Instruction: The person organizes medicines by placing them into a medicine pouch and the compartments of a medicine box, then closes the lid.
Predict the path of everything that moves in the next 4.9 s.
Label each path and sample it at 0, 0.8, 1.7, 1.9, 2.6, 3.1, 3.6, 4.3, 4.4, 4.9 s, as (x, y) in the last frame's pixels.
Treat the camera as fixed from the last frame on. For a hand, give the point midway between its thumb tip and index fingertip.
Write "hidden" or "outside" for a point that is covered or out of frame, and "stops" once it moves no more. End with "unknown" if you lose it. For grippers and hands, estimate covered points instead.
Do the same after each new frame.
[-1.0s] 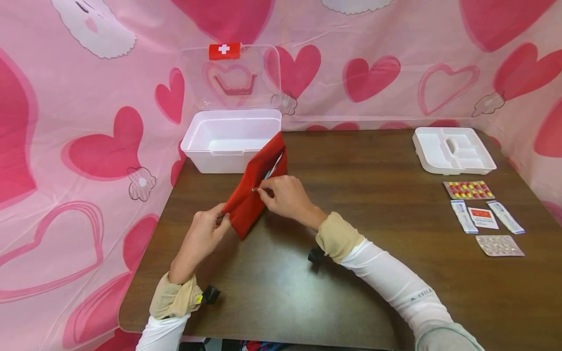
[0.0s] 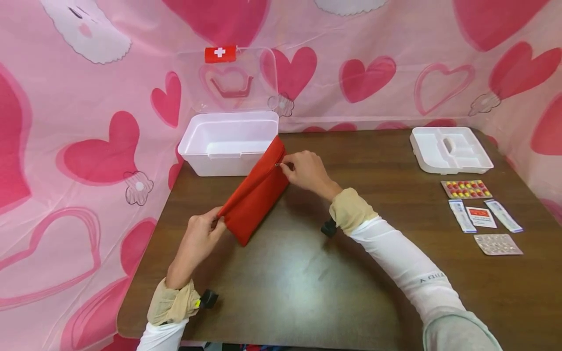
red zippered medicine pouch: (256, 193) (264, 194) (279, 164) (279, 147) (251, 129) (237, 130) (233, 135) (236, 139) (237, 139) (248, 142)
left hand: (224, 217) (223, 214) (237, 179) (232, 156) (206, 118) (197, 118) (198, 130) (204, 140) (205, 144) (230, 128)
right hand: (281, 166) (300, 156) (320, 156) (321, 143) (294, 128) (275, 122) (266, 127) (267, 140) (266, 141) (298, 135)

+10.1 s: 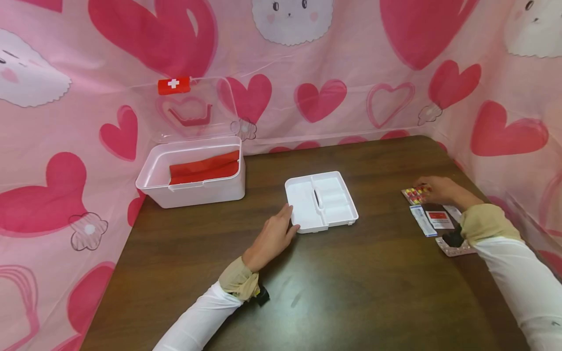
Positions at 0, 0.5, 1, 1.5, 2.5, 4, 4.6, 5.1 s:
blister pack of red and yellow capsules: (420, 195) (420, 190) (421, 185) (409, 188) (385, 192) (361, 191) (347, 186) (331, 188)
right hand: (423, 195) (426, 186) (427, 178) (417, 182) (393, 188) (367, 187) (353, 183) (338, 185)

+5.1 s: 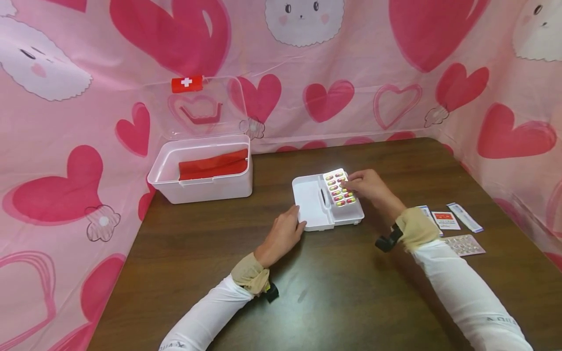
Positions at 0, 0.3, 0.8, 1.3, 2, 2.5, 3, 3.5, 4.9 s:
blister pack of red and yellow capsules: (339, 187) (331, 190) (319, 194) (314, 196) (309, 200) (307, 202) (308, 207) (290, 210) (290, 210)
left hand: (304, 219) (304, 218) (304, 217) (304, 217) (305, 217) (305, 218) (305, 218) (303, 218) (289, 220)
right hand: (345, 184) (337, 187) (325, 190) (320, 192) (314, 196) (314, 195) (318, 194) (327, 194) (336, 201)

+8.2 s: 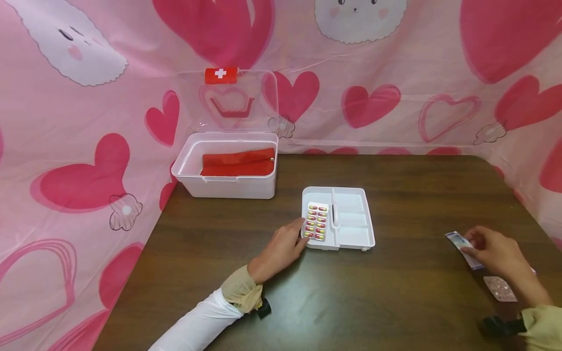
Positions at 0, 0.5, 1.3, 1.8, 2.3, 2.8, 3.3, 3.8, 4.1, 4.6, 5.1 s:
white and blue bandage packet: (465, 250) (451, 240) (423, 234) (408, 231) (398, 228) (387, 224) (376, 220) (369, 215) (363, 212) (357, 213) (354, 215)
right hand: (469, 248) (456, 240) (425, 234) (411, 230) (400, 227) (390, 223) (378, 218) (371, 212) (365, 209) (358, 208) (354, 212)

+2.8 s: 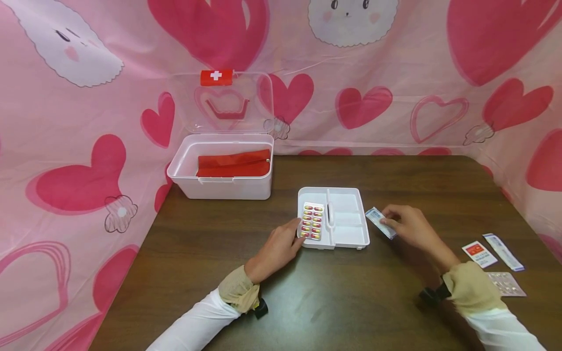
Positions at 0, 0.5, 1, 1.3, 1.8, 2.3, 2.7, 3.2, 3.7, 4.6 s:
white and blue bandage packet: (381, 222) (370, 218) (363, 213) (358, 211) (352, 212) (349, 214) stops
right hand: (384, 222) (372, 217) (365, 211) (360, 208) (353, 207) (349, 211) (346, 212) (345, 215) (349, 216) (383, 220)

